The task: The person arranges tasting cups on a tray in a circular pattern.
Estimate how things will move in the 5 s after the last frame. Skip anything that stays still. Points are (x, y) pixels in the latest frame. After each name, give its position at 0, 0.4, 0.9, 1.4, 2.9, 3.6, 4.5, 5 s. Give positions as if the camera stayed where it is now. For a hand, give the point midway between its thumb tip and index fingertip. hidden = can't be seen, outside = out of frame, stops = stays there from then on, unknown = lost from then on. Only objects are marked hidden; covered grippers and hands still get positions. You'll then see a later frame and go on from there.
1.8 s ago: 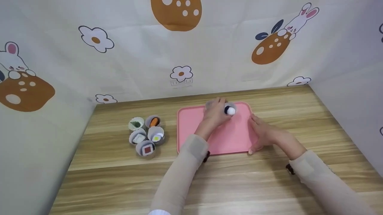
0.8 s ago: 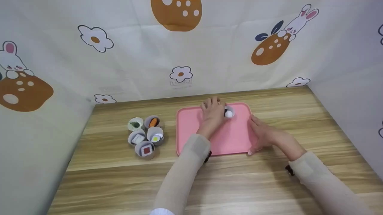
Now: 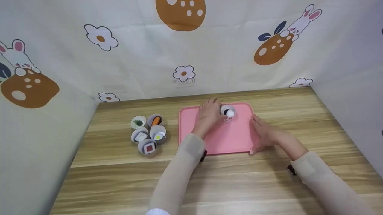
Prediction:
left hand: (222, 110) (217, 109) (214, 110) (211, 111) (185, 122) (169, 129) (136, 140) (133, 146)

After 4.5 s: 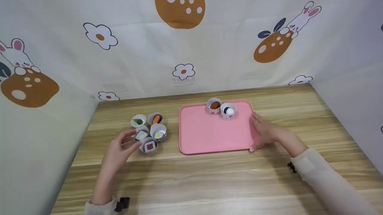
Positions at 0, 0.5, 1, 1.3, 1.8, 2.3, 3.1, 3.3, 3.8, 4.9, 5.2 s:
paper cup with red-centered square sushi: (148, 146) (148, 146) (148, 146) (149, 146) (153, 147) (154, 147) (155, 148) (157, 147) (161, 145) (178, 137) (184, 134)
left hand: (136, 139) (133, 144) (139, 147) (142, 148) (149, 148) (153, 149) (154, 149) (156, 148) (160, 146) (177, 137) (181, 135)

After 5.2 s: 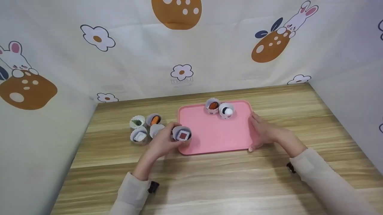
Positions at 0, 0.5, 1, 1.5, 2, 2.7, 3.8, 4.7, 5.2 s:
paper cup with red-centered square sushi: (182, 135) (191, 133) (200, 131) (207, 129) (213, 127) (222, 125) (231, 124) stops
left hand: (180, 136) (190, 134) (201, 133) (206, 130) (213, 129) (222, 125) (230, 124) stops

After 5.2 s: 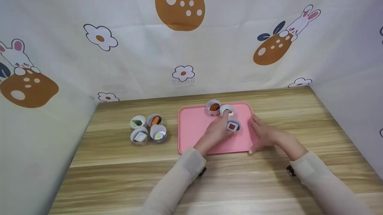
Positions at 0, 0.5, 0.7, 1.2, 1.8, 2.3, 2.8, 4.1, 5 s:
left hand: (231, 125) (225, 124) (224, 122) (219, 121) (211, 119) (197, 117) (181, 116) (138, 126) (132, 135)

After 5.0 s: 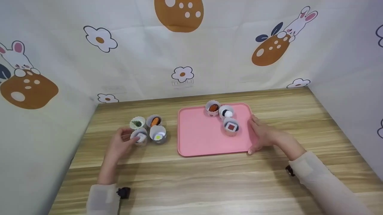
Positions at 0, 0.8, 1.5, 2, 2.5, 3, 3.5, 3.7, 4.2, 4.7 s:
paper cup with white square sushi: (139, 137) (139, 137) (137, 138) (137, 138) (140, 136) (147, 134) (158, 132) (163, 131) (177, 132) (188, 133)
left hand: (132, 135) (137, 139) (134, 140) (133, 140) (136, 138) (144, 136) (155, 133) (160, 133) (174, 134) (186, 135)

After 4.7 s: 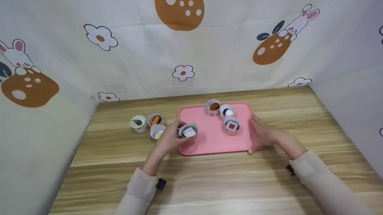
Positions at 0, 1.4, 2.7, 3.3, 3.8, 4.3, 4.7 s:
paper cup with white square sushi: (189, 132) (217, 135) (224, 137) stops
left hand: (186, 134) (216, 137) (224, 139) (221, 138) (215, 135) (206, 133) (199, 132)

